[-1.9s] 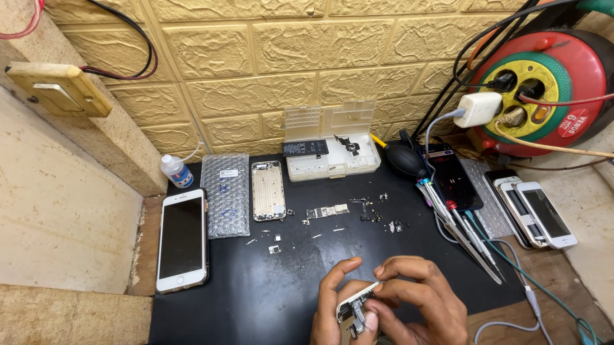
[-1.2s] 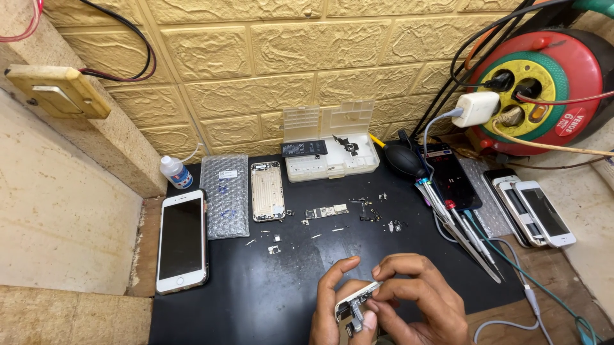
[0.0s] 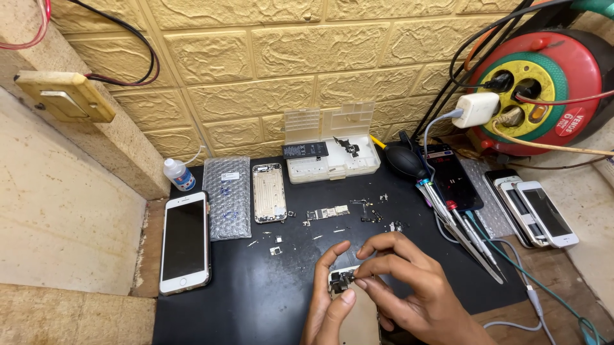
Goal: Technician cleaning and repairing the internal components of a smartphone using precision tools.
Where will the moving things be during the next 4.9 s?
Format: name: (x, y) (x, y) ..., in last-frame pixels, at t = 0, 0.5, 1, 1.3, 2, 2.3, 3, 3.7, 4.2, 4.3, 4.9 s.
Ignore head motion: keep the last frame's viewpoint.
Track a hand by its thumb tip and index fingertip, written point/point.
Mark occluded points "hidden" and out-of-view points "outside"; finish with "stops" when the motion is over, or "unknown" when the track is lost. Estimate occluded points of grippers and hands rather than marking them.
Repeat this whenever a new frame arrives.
left hand: (353, 294)/(360, 244) (341, 284)/(353, 240) (343, 286)/(353, 238) (343, 277)/(360, 246) (336, 276)/(366, 249) (338, 277)/(368, 254) (339, 278)/(370, 257) (339, 279)/(373, 258) (336, 276)/(375, 261) stops
right hand: (364, 280)/(358, 276) (359, 276)/(355, 276) (358, 278)/(357, 276) (355, 282)/(351, 271) (358, 292)/(358, 286) (358, 294)/(359, 292) (363, 298)/(358, 296) (360, 296)/(363, 293) (367, 301)/(358, 299) (366, 301)/(358, 299) (360, 300)/(362, 294)

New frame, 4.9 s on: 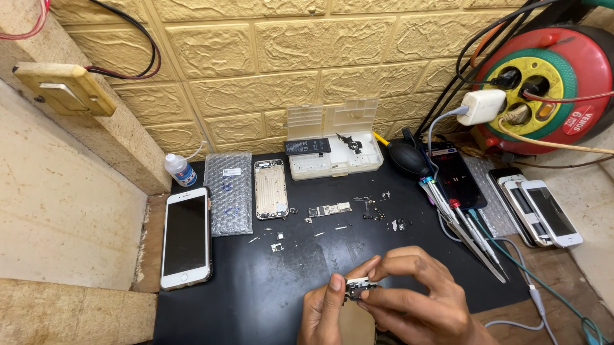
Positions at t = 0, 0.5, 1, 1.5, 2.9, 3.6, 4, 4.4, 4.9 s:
white phone screen assembly with metal backplate: (357, 319) (357, 317) (356, 316) (357, 314) (342, 275) (329, 264) (330, 268) stops
left hand: (339, 275)/(379, 261) (343, 277)/(376, 253) (342, 273)/(378, 249) (334, 267)/(378, 249) (348, 280)/(337, 246) (332, 278)/(316, 243) (332, 282)/(312, 241) stops
right hand: (363, 300)/(365, 294) (363, 298)/(361, 294) (358, 292)/(363, 284) (360, 287)/(364, 282) (369, 292)/(379, 284) (442, 258)/(437, 252) (366, 250)/(364, 244) (360, 245)/(365, 246) (353, 234)/(357, 233)

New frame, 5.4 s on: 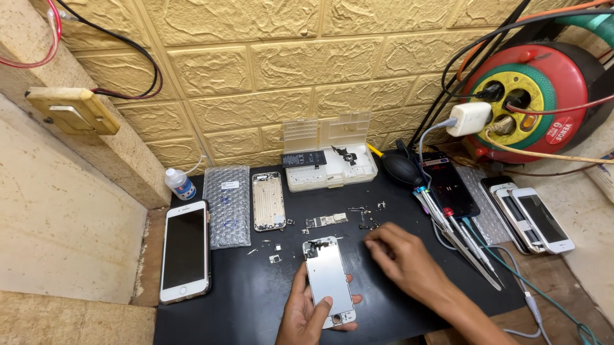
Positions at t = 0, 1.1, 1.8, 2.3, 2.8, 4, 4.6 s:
white phone screen assembly with metal backplate: (328, 282) (320, 284) (318, 283) (319, 284) (308, 269) (299, 267) (301, 267)
silver precision screwdriver with red cap: (467, 240) (467, 240) (466, 222) (499, 192) (388, 259) (364, 287) (365, 287)
left hand: (330, 297)/(312, 256) (320, 293)/(316, 257) (317, 294)/(306, 261) (317, 295)/(302, 260) (318, 289)/(287, 246) (308, 282)/(279, 251) (309, 280)/(283, 250)
right hand: (369, 245)/(364, 243) (469, 246)/(466, 244) (465, 230)/(469, 231) (483, 213)/(487, 214) (394, 271)/(379, 255) (355, 292)/(346, 290) (354, 288)/(353, 289)

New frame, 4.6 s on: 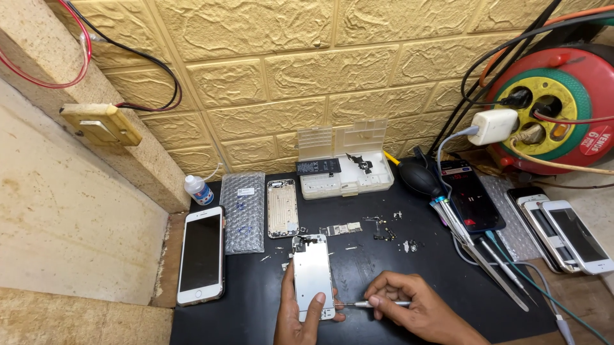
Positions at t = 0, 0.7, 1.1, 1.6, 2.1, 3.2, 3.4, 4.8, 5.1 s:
white phone screen assembly with metal backplate: (313, 277) (315, 279) (319, 280) (323, 279) (324, 280) (322, 281) (322, 281) (320, 282) (326, 285)
silver precision screwdriver with red cap: (376, 304) (377, 303) (379, 304) (385, 301) (386, 302) hidden hidden (376, 292) (373, 291)
left hand: (321, 291)/(296, 258) (322, 295)/(298, 259) (305, 290)/(309, 264) (301, 283)/(320, 263) (295, 283)/(323, 262) (296, 283)/(321, 263) (296, 284)/(322, 263) (317, 292)/(312, 264) (321, 295)/(319, 266)
right hand: (367, 302)/(366, 303) (370, 298)/(371, 296) (372, 304)/(374, 299) (378, 308)/(381, 297) (380, 310)/(378, 297) (382, 288)/(355, 263) (386, 289)/(358, 263) (366, 296)/(358, 285) (362, 295)/(353, 285)

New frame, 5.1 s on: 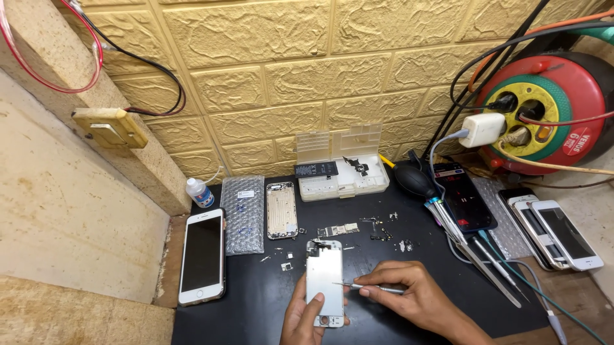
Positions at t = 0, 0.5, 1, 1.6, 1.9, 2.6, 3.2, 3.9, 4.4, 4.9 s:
silver precision screwdriver with red cap: (371, 287) (374, 288) (379, 287) (382, 289) (382, 288) (381, 289) (378, 280) (369, 285) (361, 286) (377, 256)
right hand: (361, 291)/(352, 282) (365, 292)/(356, 282) (365, 292)/(358, 282) (374, 285)/(369, 286) (372, 296)/(367, 282) (373, 296)/(367, 287) (383, 278)/(364, 271) (347, 293)/(346, 288) (348, 292)/(344, 282) (361, 261)/(358, 257)

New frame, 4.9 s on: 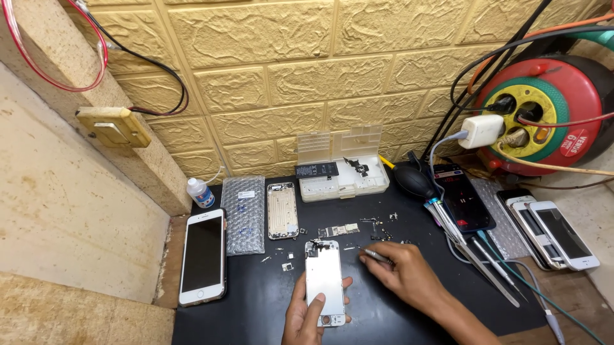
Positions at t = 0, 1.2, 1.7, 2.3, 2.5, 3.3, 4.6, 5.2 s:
white phone screen assembly with metal backplate: (324, 284) (322, 283) (324, 285) (335, 292) (345, 295) (322, 298) stops
silver precision screwdriver with red cap: (377, 256) (376, 264) (374, 282) (392, 261) (394, 260) (380, 285) stops
left hand: (321, 292)/(317, 263) (322, 291)/(318, 265) (330, 292)/(321, 267) (338, 304)/(335, 279) (337, 302)/(321, 276) (327, 281)/(331, 278) (328, 285)/(333, 279) (329, 286)/(334, 278)
right hand: (362, 261)/(358, 257) (379, 268)/(367, 266) (372, 286)/(364, 280) (399, 262)/(386, 261) (404, 261)/(388, 259) (375, 284)/(372, 282) (374, 285)/(375, 284) (376, 286)/(381, 277)

